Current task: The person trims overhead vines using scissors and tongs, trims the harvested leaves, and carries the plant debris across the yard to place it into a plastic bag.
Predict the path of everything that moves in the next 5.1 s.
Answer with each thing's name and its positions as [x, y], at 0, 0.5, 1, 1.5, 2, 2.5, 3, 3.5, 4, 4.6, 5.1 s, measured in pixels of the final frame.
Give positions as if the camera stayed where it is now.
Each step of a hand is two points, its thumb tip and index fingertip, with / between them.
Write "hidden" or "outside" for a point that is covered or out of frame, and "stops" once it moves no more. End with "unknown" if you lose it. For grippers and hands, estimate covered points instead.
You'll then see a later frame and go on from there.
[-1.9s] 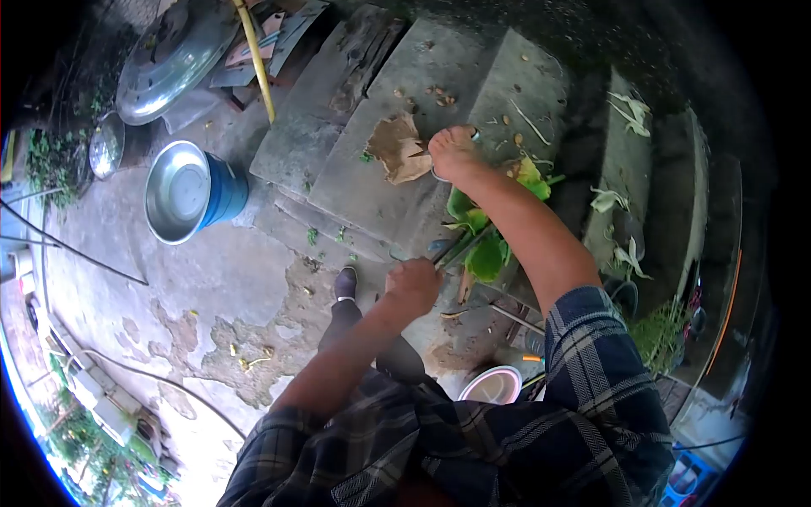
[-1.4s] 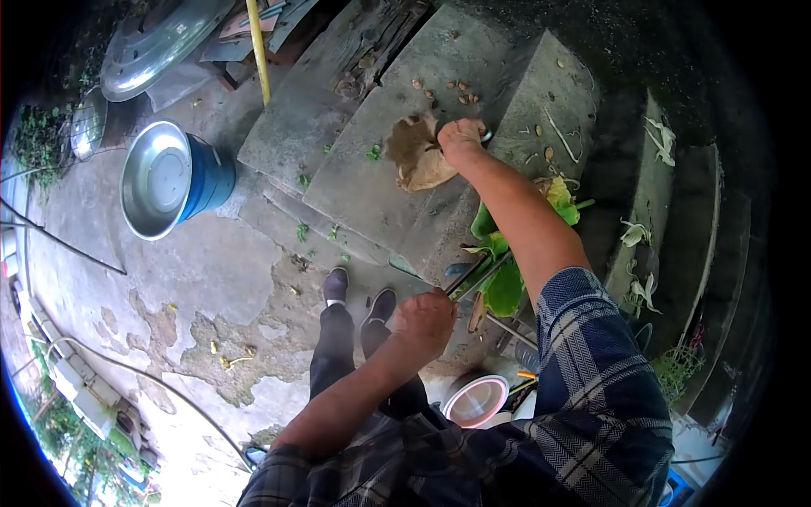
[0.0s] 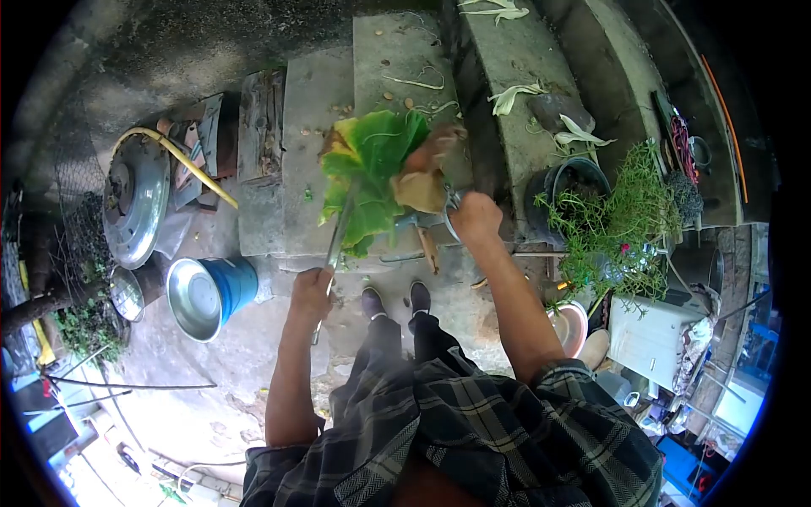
metal tongs: [336, 247] [372, 243] [377, 231] [345, 225] [235, 286] [188, 430] [176, 497] outside outside outside outside
scissors: [451, 209] [426, 185] [421, 203] [466, 235] [465, 272] [364, 296] [259, 383] [239, 394] [252, 438] [264, 491] [227, 479]
bunch of green and yellow leaves: [370, 171] [398, 176] [391, 191] [379, 163] [230, 196] [130, 375] [119, 467] outside outside outside outside
dried brown leaf: [426, 170] [415, 162] [407, 176] [381, 144] [233, 170] [138, 344] [123, 443] outside outside outside outside
left hand: [330, 268]/[332, 289] [363, 258]/[370, 272] [371, 243]/[373, 260] [339, 235]/[344, 255] [250, 329]/[272, 335] [226, 463]/[247, 460] outside outside outside outside outside
right hand: [454, 211]/[465, 211] [434, 200]/[437, 199] [425, 222]/[428, 219] [462, 255]/[477, 252] [454, 291]/[468, 279] [360, 323]/[378, 304] [268, 403]/[285, 389] [256, 411]/[256, 388] [269, 448]/[262, 430] [278, 498]/[272, 487] [241, 487]/[235, 474]

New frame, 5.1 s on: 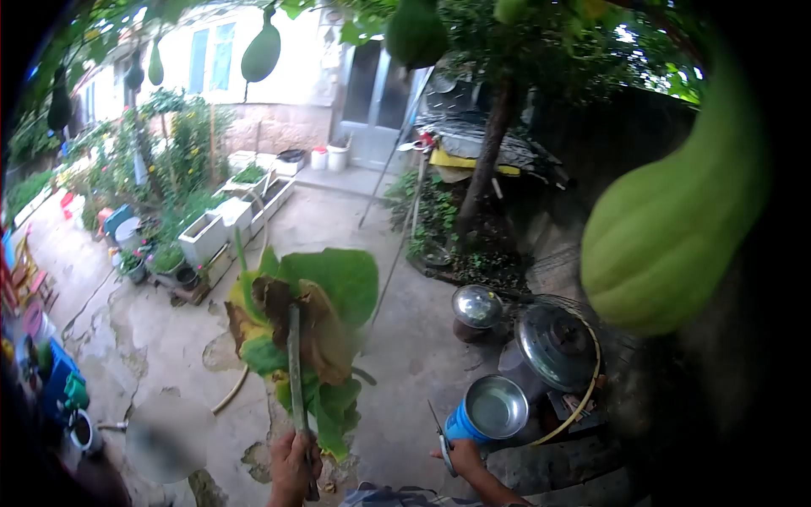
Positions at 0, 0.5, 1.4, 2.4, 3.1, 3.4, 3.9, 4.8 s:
metal tongs: [298, 399] [185, 404] [83, 308] [46, 266] [42, 215] [42, 204] [45, 199] [43, 183]
scissors: [442, 440] [318, 392] hidden [89, 243] [79, 220] [76, 213] [88, 212] [63, 183]
bunch of green and yellow leaves: [304, 332] [174, 359] [81, 284] [43, 258] [43, 207] [42, 197] [45, 192] [43, 179]
dried brown leaf: [317, 330] [177, 352] [86, 280] [45, 256] [45, 204] [44, 195] [47, 191] [44, 178]
left hand: [301, 431]/[311, 443] [210, 437]/[208, 436] [89, 334]/[87, 328] [47, 264]/[51, 267] [42, 216]/[43, 220] [42, 204]/[44, 207] [44, 199]/[46, 201] [44, 182]/[45, 184]
right hand: [430, 454]/[448, 453] [315, 405]/[328, 401] [219, 359]/[235, 355] [90, 245]/[94, 242] [103, 247]/[107, 247] [74, 215]/[79, 214] [86, 213]/[90, 212] [63, 184]/[65, 184]

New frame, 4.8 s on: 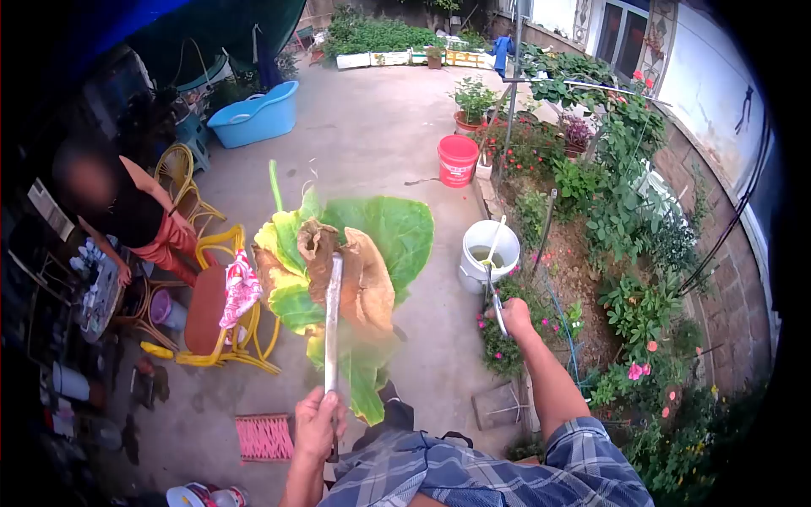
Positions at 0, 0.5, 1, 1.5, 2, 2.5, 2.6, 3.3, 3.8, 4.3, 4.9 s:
metal tongs: [331, 355] [339, 144] [373, 72] [335, 65] [360, 42] [341, 36] [337, 38] [340, 26] [322, 29] [312, 27] [306, 26]
scissors: [494, 299] [470, 213] [455, 169] [418, 100] [388, 62] [368, 39] [365, 40] [355, 35] [350, 33] [343, 36] [335, 40]
bunch of green and yellow leaves: [342, 281] [350, 112] [380, 57] [335, 56] [366, 34] [341, 32] [336, 34] [343, 22] [319, 27] [311, 25] [305, 24]
dried brown leaf: [359, 279] [359, 110] [387, 56] [339, 56] [370, 34] [344, 32] [339, 34] [345, 22] [321, 27] [313, 25] [307, 23]
left hand: [333, 391]/[341, 400] [337, 154]/[340, 164] [371, 77]/[372, 82] [337, 66]/[339, 69] [358, 44]/[357, 46] [342, 36]/[343, 38] [339, 38]/[340, 40] [339, 27]/[340, 28] [324, 29]/[325, 30] [313, 27]/[314, 28] [307, 26]/[308, 27]
right hand: [492, 317]/[502, 320] [491, 311]/[501, 320] [450, 170]/[460, 174] [414, 101]/[421, 102] [425, 87]/[432, 89] [368, 41]/[372, 42] [366, 42]/[370, 42] [383, 53]/[387, 53] [349, 34]/[353, 34] [355, 42]/[358, 42] [335, 40]/[337, 40]

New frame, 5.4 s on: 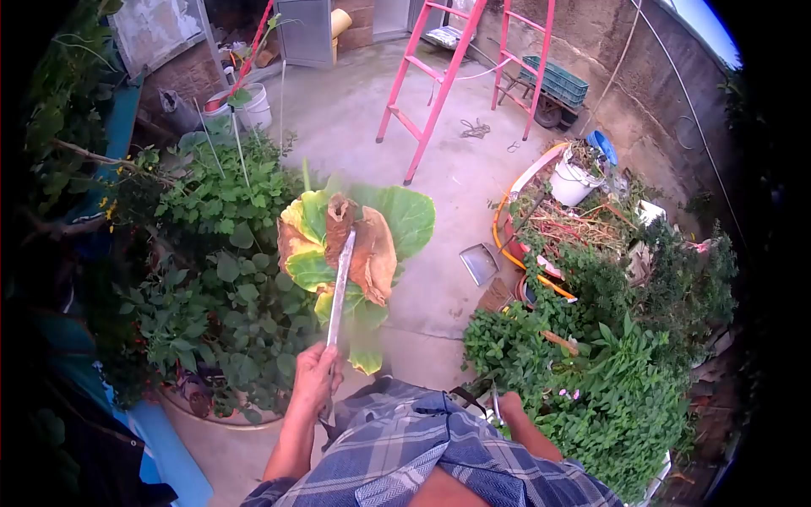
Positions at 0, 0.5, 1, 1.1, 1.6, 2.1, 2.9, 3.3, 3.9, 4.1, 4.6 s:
metal tongs: [335, 319] [392, 136] [355, 74] [341, 75] [279, 66] [252, 67] [220, 80] [208, 84] [200, 94] stops
scissors: [494, 398] [475, 230] [445, 111] [421, 95] [401, 113] [354, 75] [271, 67] [248, 67] [213, 83] [210, 88] [219, 87]
bunch of green and yellow leaves: [351, 253] [405, 104] [354, 57] [338, 58] [274, 57] [240, 64] [210, 79] [200, 82] [194, 94] [194, 96] [205, 92]
dried brown leaf: [366, 250] [415, 102] [361, 55] [344, 55] [278, 54] [241, 62] [212, 77] [203, 80] [196, 92] [197, 93] [208, 90]
left hand: [338, 344]/[343, 356] [389, 149]/[391, 160] [357, 78]/[362, 85] [342, 77]/[346, 83] [284, 67]/[288, 71] [255, 67]/[259, 68] [223, 79]/[226, 78] [210, 83]/[212, 84] [203, 93]/[203, 94] stops
right hand: [489, 399]/[501, 403] [498, 309]/[507, 317] [443, 116]/[451, 118] [417, 101]/[424, 102] [402, 114]/[410, 115] [352, 76]/[358, 75] [270, 69]/[274, 67] [246, 69]/[250, 68] [211, 85]/[214, 83] [207, 91]/[210, 89] [215, 90]/[218, 89]

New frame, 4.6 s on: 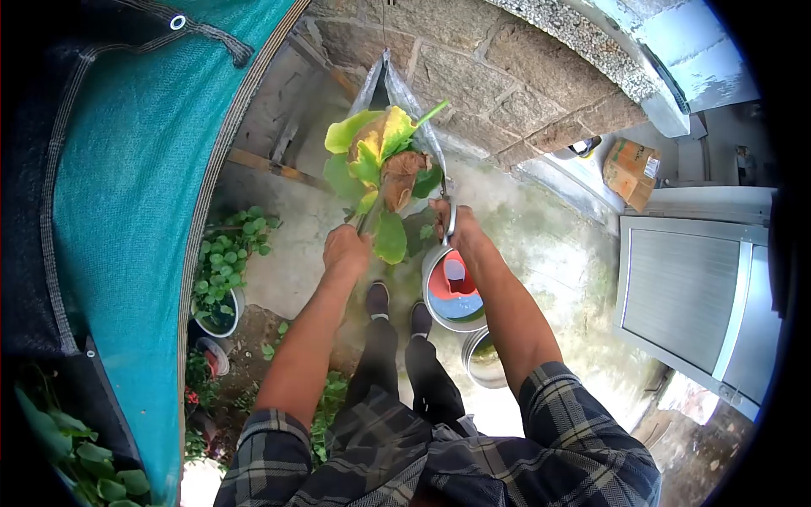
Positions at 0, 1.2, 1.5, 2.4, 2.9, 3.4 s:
metal tongs: [366, 218] hidden hidden [366, 210] [366, 191] [367, 177]
scissors: [450, 210] [449, 349] [481, 370] [501, 410] [479, 449] [478, 429]
bunch of green and yellow leaves: [381, 167] [393, 141] [386, 152] [400, 179] [393, 141] [385, 143]
left hand: [366, 233]/[352, 239] [393, 175]/[386, 171] [391, 196]/[375, 184] [352, 231]/[344, 225] [386, 175]/[382, 170] [367, 196]/[354, 197]
right hand: [429, 201]/[441, 210] [440, 361]/[440, 360] [472, 378]/[471, 380] [490, 412]/[496, 417] [467, 452]/[469, 456] [467, 433]/[470, 441]

